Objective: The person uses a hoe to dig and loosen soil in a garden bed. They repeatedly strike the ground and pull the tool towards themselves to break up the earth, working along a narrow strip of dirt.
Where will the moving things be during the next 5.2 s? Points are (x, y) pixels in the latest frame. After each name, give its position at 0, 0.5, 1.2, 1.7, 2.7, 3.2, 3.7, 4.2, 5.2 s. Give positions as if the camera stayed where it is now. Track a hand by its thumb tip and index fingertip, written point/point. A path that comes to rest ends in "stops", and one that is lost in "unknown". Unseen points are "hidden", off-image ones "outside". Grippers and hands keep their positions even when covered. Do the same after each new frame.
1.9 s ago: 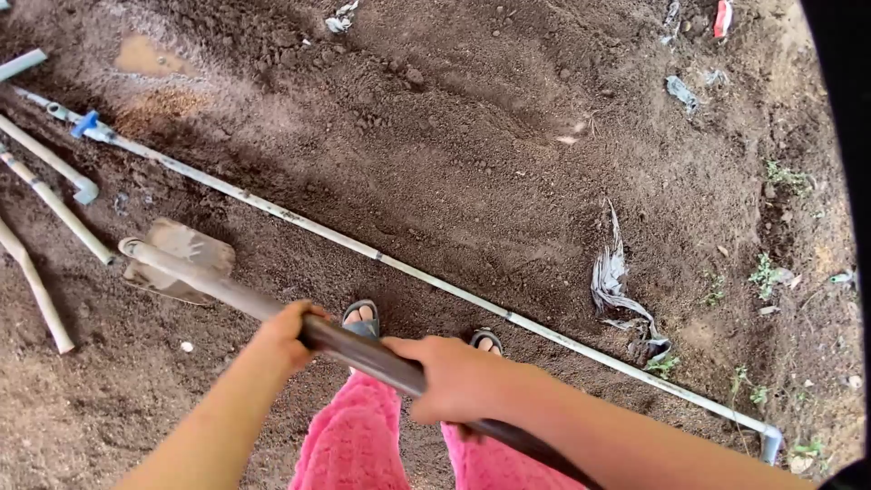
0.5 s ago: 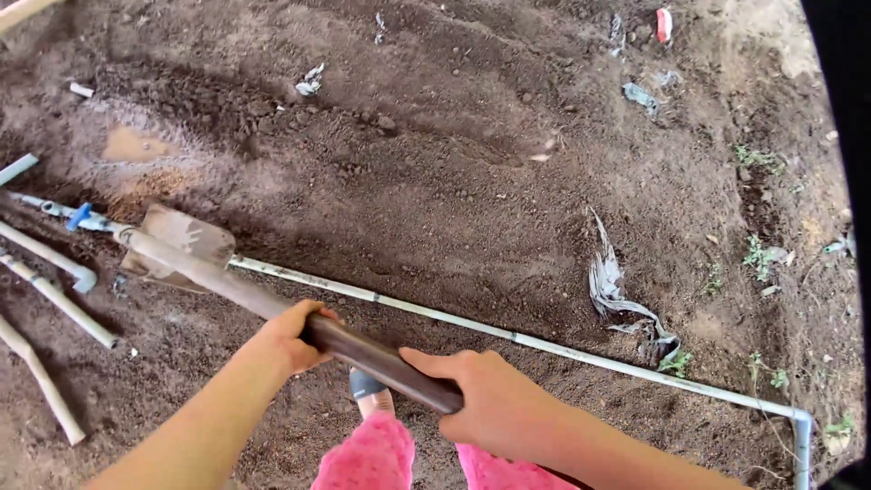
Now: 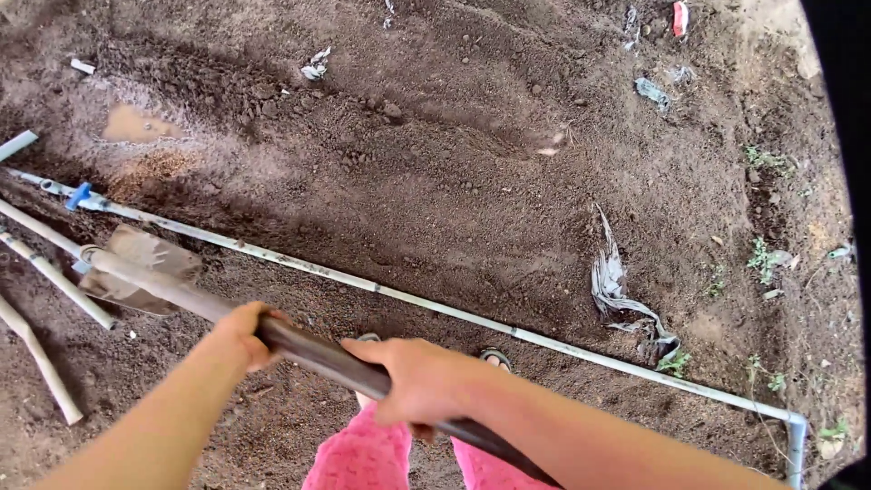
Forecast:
long wooden-handled hoe: (293, 343) (332, 367) (412, 357) (335, 335) (431, 373) (375, 343) (440, 370) (462, 340) (396, 221)
left hand: (270, 309)/(269, 317) (308, 336)/(316, 346) (387, 317)/(397, 326) (302, 296)/(301, 312) (424, 351)/(414, 356) (347, 314)/(345, 333) (417, 342)/(412, 355) (424, 307)/(426, 321) (384, 220)/(391, 223)
right hand: (390, 426)/(340, 339) (440, 454)/(401, 381) (561, 459)/(508, 383) (433, 419)/(393, 344) (587, 468)/(534, 412) (521, 436)/(462, 378) (581, 457)/(521, 393) (655, 429)/(579, 373) (510, 143)/(434, 174)

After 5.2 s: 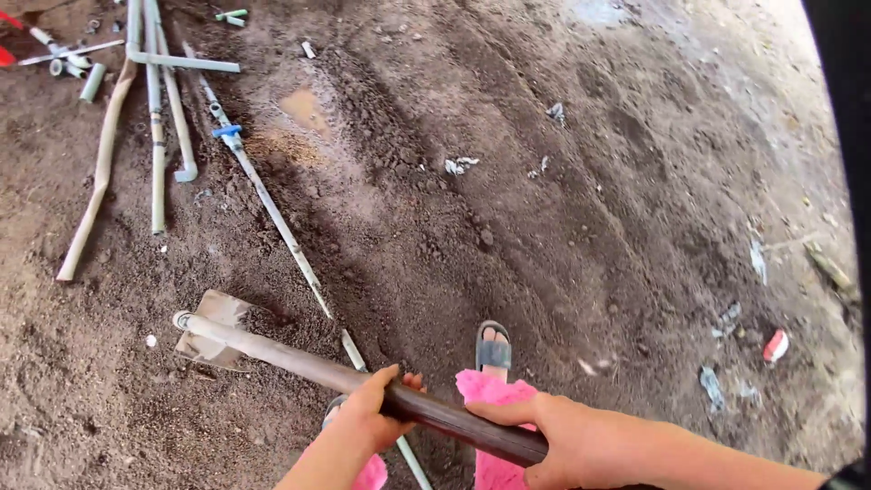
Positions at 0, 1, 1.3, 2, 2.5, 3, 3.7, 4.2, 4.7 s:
long wooden-handled hoe: (406, 403) (482, 255) (428, 243) (424, 243) (441, 258) (447, 246) (407, 261) (511, 221) (436, 254)
left hand: (401, 369)/(404, 375) (444, 256)/(448, 263) (384, 252)/(394, 262) (379, 260)/(386, 264) (407, 270)/(412, 281) (419, 264)/(419, 267) (343, 291)/(353, 311) (480, 222)/(484, 227) (388, 273)/(394, 275)
right hand: (535, 476)/(460, 419) (593, 215)/(522, 218) (560, 180)/(486, 195) (562, 168)/(556, 174) (568, 184)/(562, 190) (577, 163)/(540, 182) (530, 176)/(483, 195) (654, 150)/(603, 158) (560, 183)/(497, 197)

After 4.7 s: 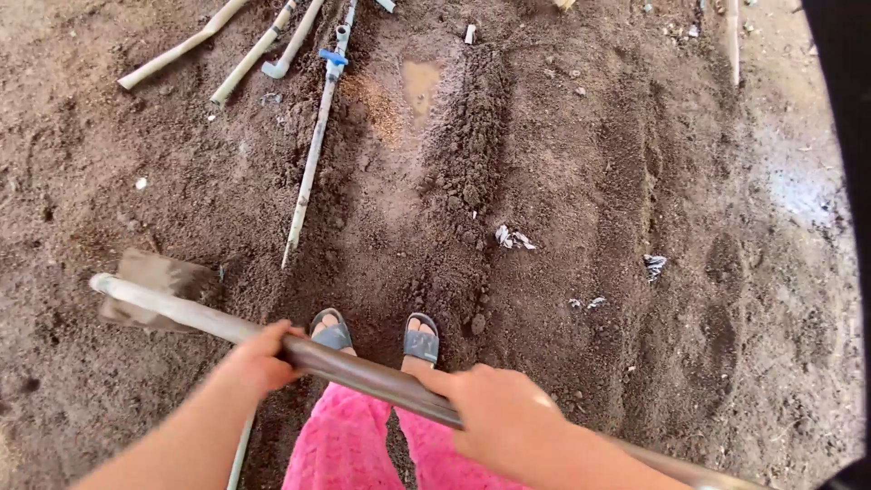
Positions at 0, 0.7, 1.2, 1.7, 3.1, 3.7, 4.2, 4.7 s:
long wooden-handled hoe: (310, 358) (292, 373) (442, 412) (305, 405) outside (364, 480) (315, 461) (399, 459)
left hand: (285, 320)/(291, 326) (251, 338)/(255, 351) (430, 380)/(429, 388) (268, 363)/(271, 370) (403, 474)/(396, 483) (356, 447)/(354, 423) (293, 467)/(297, 416) (377, 413)/(380, 429)
right hand: (466, 426)/(401, 367) (454, 415)/(404, 375) (643, 466)/(591, 425) (465, 435)/(421, 420) outside outside outside/(418, 481) outside

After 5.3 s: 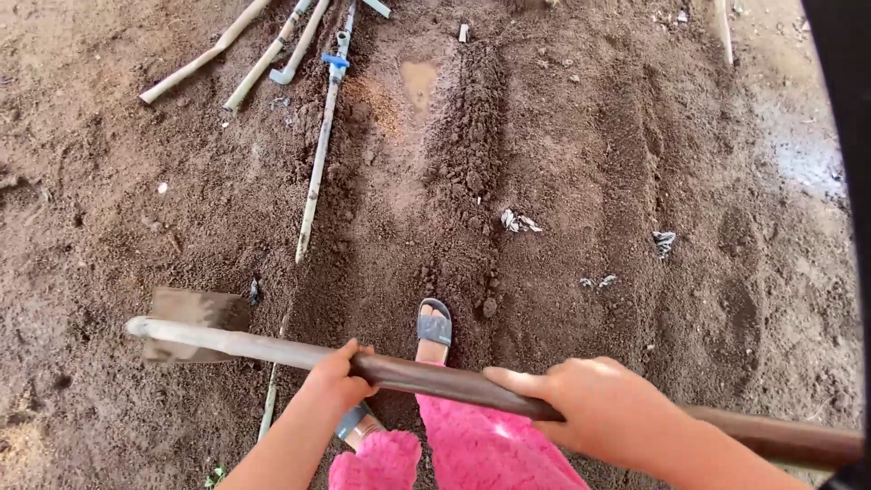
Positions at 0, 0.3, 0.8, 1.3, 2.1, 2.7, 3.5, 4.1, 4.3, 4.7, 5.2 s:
long wooden-handled hoe: (381, 370) (372, 341) (360, 313) (375, 333) (386, 297) (286, 295) (325, 292) (419, 334) (339, 304) (339, 304) (407, 318)
left hand: (355, 340)/(361, 343) (343, 317)/(345, 334) (336, 297)/(344, 300) (367, 320)/(364, 323) (367, 272)/(369, 287) (257, 276)/(265, 281) (297, 309)/(295, 274) (400, 309)/(409, 331) (304, 283)/(319, 292) (320, 290)/(324, 305) (390, 296)/(392, 306)
right hand: (532, 422)/(486, 374) (522, 360)/(452, 328) (502, 320)/(447, 282) (536, 353)/(527, 343) (546, 366)/(524, 349) (411, 330)/(386, 309) (450, 333)/(411, 299) (597, 394)/(546, 365) (453, 334)/(430, 304) (467, 361)/(419, 305) (566, 390)/(527, 347)

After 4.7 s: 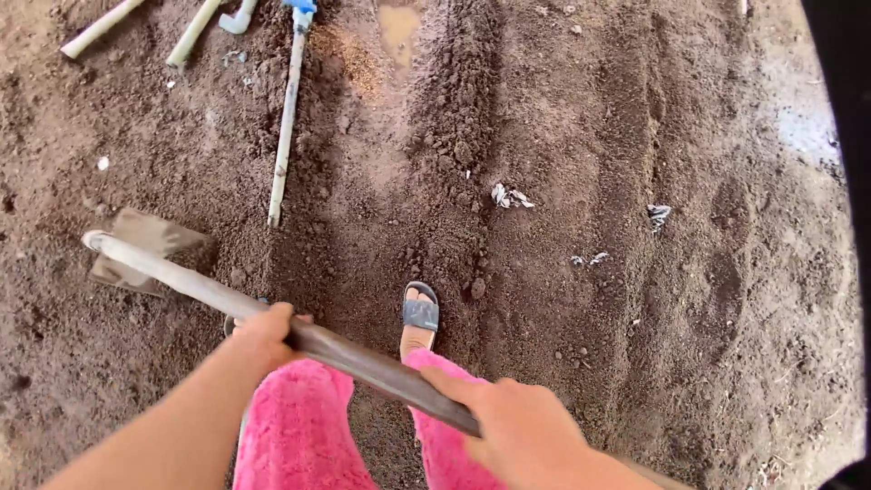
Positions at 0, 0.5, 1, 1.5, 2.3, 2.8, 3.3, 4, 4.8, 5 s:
long wooden-handled hoe: (317, 342) (397, 356) (356, 337) (428, 355) (336, 331) (293, 296) (302, 322) (383, 450) outside outside
left hand: (295, 312)/(301, 326) (375, 318)/(379, 331) (324, 301)/(330, 298) (399, 318)/(408, 328) (303, 293)/(305, 301) (269, 266)/(279, 281) (276, 287)/(285, 303) (356, 415)/(357, 419) outside (425, 481)/(422, 482)
right hand: (470, 427)/(412, 356) (580, 453)/(534, 394) (523, 400)/(479, 353) (649, 444)/(572, 384) (526, 394)/(460, 347) (456, 347)/(390, 296) (464, 398)/(391, 331) outside outside outside

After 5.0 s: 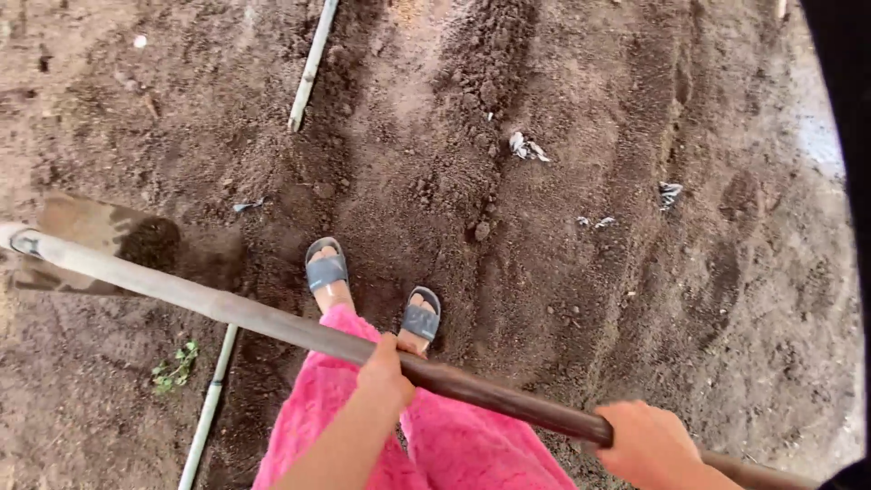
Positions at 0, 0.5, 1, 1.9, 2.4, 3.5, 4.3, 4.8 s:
long wooden-handled hoe: (419, 372) (335, 326) (370, 358) (374, 357) (375, 333) (442, 370) (336, 353) (409, 377)
left hand: (406, 347)/(403, 348) (304, 344)/(309, 293) (346, 316)/(348, 336) (367, 379)/(353, 324) (354, 349)/(363, 321) (419, 323)/(415, 346) (311, 317)/(313, 337) (383, 346)/(379, 368)
right hand: (589, 445)/(602, 445) (487, 394)/(489, 394) (515, 418)/(544, 421) (528, 429)/(534, 421) (517, 412)/(518, 397) (617, 469)/(619, 452) (481, 441)/(478, 419) (575, 444)/(573, 432)

